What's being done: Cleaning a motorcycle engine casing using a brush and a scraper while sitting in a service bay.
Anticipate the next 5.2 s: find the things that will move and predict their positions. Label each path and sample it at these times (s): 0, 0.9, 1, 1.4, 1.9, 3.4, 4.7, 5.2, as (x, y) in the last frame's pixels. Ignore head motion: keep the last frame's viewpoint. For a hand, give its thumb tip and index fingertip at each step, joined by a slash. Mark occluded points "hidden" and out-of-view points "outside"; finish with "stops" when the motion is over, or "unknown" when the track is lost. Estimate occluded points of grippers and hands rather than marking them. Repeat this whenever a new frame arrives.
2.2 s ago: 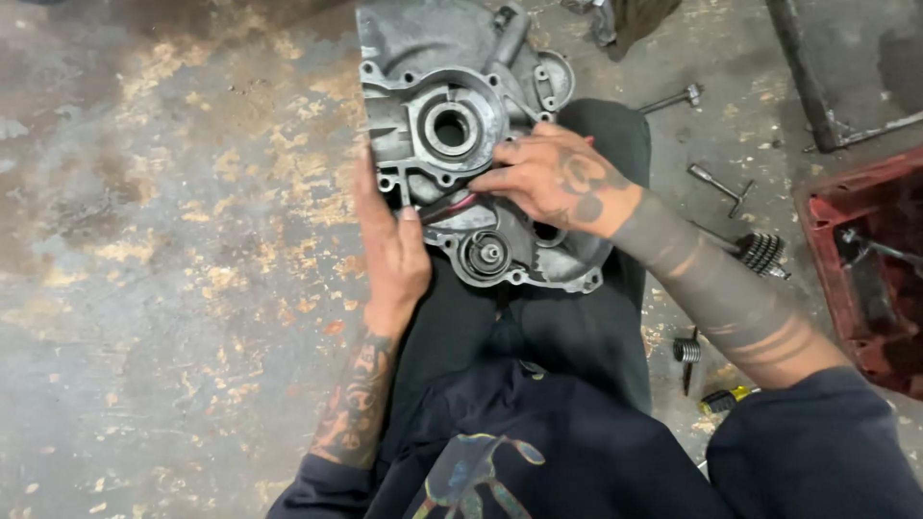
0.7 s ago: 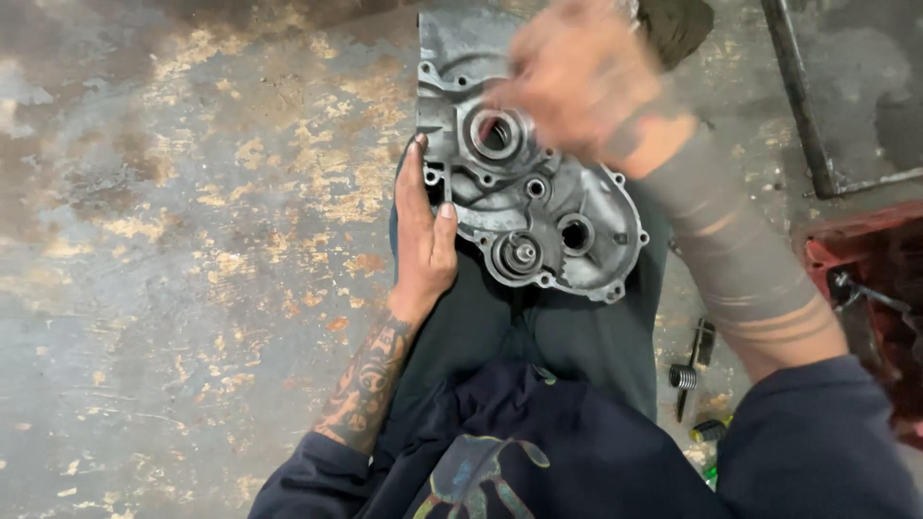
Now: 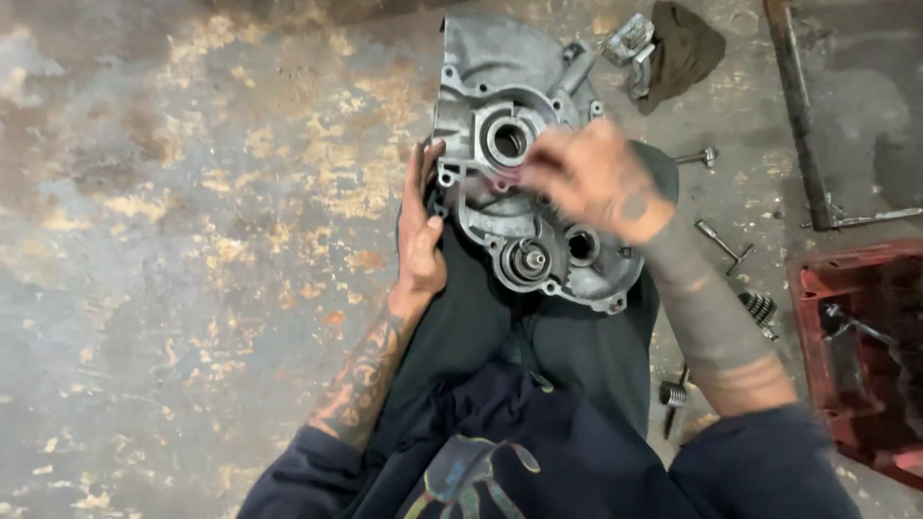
grey metal engine casing: (525, 167) (531, 172) (534, 169) (530, 168) (532, 170) (528, 167) (457, 152) (457, 152)
red-handled brush: (511, 179) (524, 133) (504, 193) (523, 198) (534, 227) (569, 138) (613, 176) (669, 178)
left hand: (438, 220)/(419, 144) (440, 222)/(421, 147) (441, 219)/(423, 147) (443, 214)/(424, 145) (461, 207)/(438, 150) (478, 241)/(479, 225) (455, 240)/(466, 239) (469, 265)/(479, 246)
right hand: (529, 179)/(534, 162) (537, 138)/(550, 130) (523, 177)/(532, 172) (536, 199)/(540, 188) (552, 210)/(561, 200) (584, 146)/(589, 139) (644, 188)/(641, 186) (697, 196)/(693, 188)

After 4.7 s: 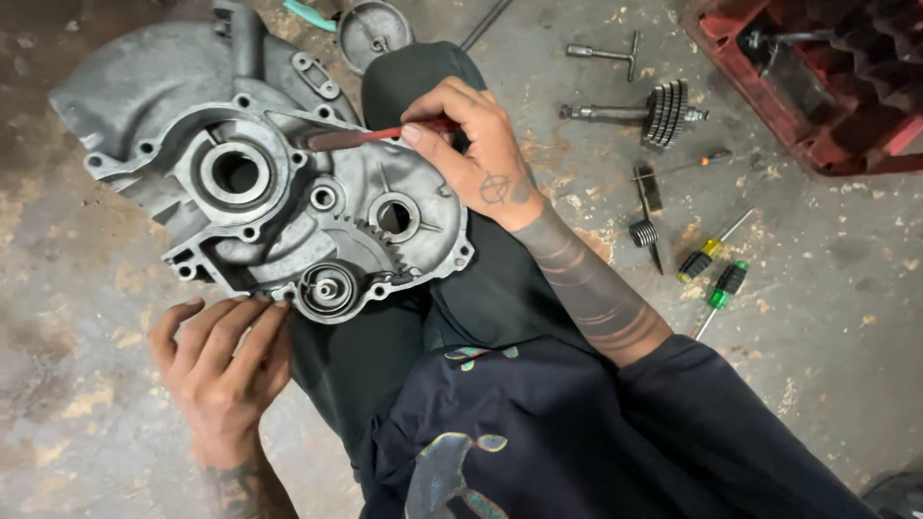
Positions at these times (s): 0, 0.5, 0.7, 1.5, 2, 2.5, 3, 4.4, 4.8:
grey metal engine casing: (267, 180) (267, 180) (267, 180) (267, 180) (267, 180) (267, 180) (267, 180) (329, 139) (338, 137)
red-handled brush: (378, 134) (436, 94) (556, 72) (609, 233) (609, 233) (609, 233) (609, 233) hidden hidden
long screwdriver with black and orange handle: (695, 164) (695, 164) (695, 164) (695, 164) (721, 182) (742, 149) outside (256, 93) (279, 101)
left hand: (279, 305)/(283, 303) (296, 333)/(293, 308) (449, 303)/(462, 270) (613, 217)/(613, 189) (609, 222)/(608, 192) (631, 203)/(645, 163) (515, 314)/(542, 283) (300, 234)/(133, 214) (318, 237)/(166, 196)
right hand: (406, 135)/(408, 130) (467, 104)/(462, 94) (568, 114)/(570, 91) (683, 200)/(690, 196) (699, 186)/(697, 197) (720, 151)/(710, 160) (590, 61)/(607, 31) (266, 207)/(268, 183) (283, 216)/(287, 189)

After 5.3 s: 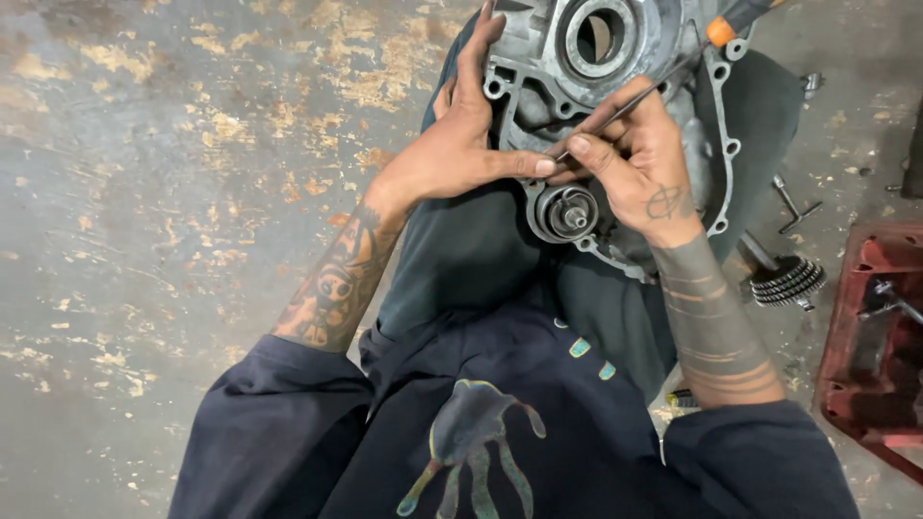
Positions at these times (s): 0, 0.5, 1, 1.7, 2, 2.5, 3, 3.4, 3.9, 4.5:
long screwdriver with black and orange handle: (694, 53) (697, 65) (719, 52) (733, 59) (737, 60) (731, 120) (738, 91) (733, 89) (727, 108) (703, 127)
left hand: (552, 170)/(493, 22) (546, 162)/(490, 18) (546, 160)/(486, 16) (532, 159)/(490, 20) (545, 164)/(487, 22) (543, 176)/(478, 24) (513, 107)/(483, 20) (513, 106)/(485, 19) (514, 97)/(486, 20) (521, 96)/(496, 20)
right hand: (577, 142)/(603, 125) (583, 141)/(605, 124) (596, 133)/(621, 115) (602, 139)/(632, 122) (597, 137)/(632, 119) (578, 165)/(616, 148) (598, 144)/(630, 130) (594, 147)/(624, 128) (579, 156)/(614, 137) (571, 168)/(606, 155)

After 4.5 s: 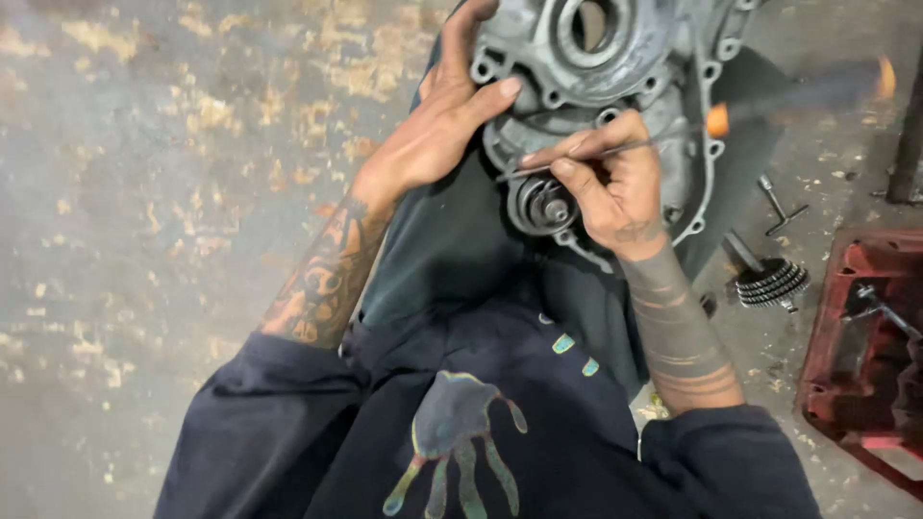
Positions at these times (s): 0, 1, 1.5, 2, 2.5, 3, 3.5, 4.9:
long screwdriver with black and orange handle: (692, 128) (696, 135) (720, 100) (717, 107) (710, 115) (712, 99) (709, 87) (712, 78)
right hand: (559, 165)/(594, 154) (555, 161)/(597, 141) (581, 151)/(615, 133) (576, 156)/(610, 140) (566, 157)/(604, 140) (572, 144)/(611, 128) (568, 139)/(607, 123) (569, 131)/(607, 117)

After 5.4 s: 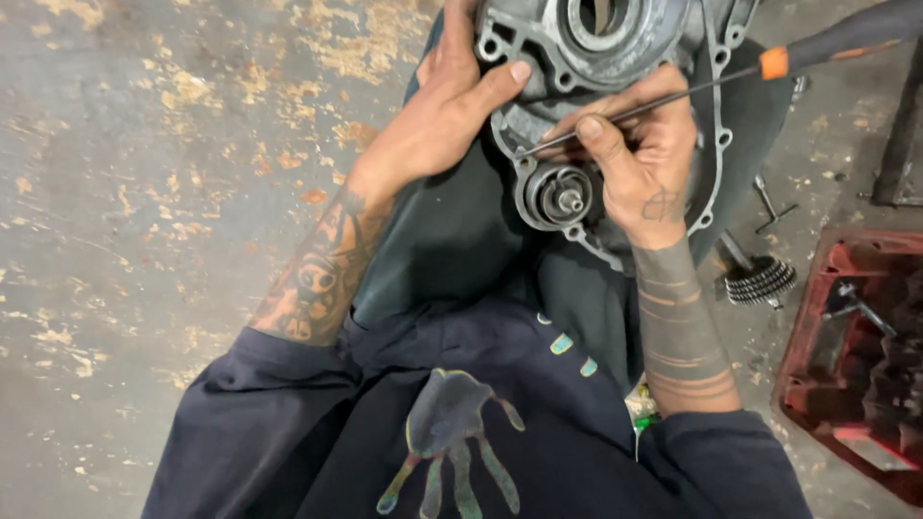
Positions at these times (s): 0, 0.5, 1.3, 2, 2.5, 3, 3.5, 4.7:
long screwdriver with black and orange handle: (740, 75) (744, 70) (743, 64) (745, 56) (742, 52) (734, 60) (729, 58) (770, 62)
left hand: (521, 75)/outside (519, 75)/outside (515, 76)/outside (514, 75)/outside (514, 73)/outside (513, 74)/outside (512, 75)/outside (522, 133)/(470, 14)
right hand: (587, 127)/(623, 113) (587, 125)/(626, 108) (585, 127)/(623, 110) (587, 117)/(625, 101) (583, 120)/(621, 102) (581, 122)/(620, 105) (577, 126)/(614, 106) (639, 95)/(658, 89)

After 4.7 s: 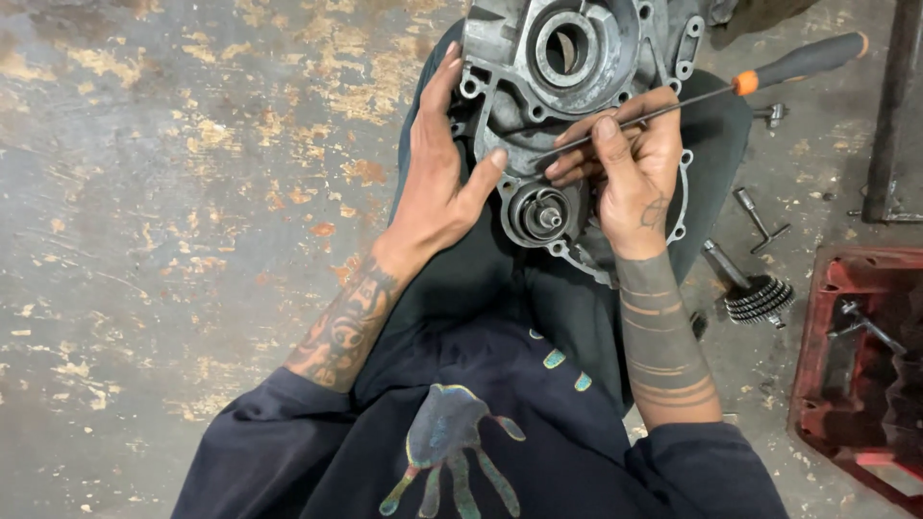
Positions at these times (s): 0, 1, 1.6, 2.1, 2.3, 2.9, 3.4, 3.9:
left hand: (506, 161)/(456, 63) (506, 170)/(456, 67) (519, 169)/(454, 64) (492, 154)/(455, 66) (460, 116)/(456, 64) (483, 162)/(455, 73) (478, 165)/(454, 75) (485, 185)/(452, 86)

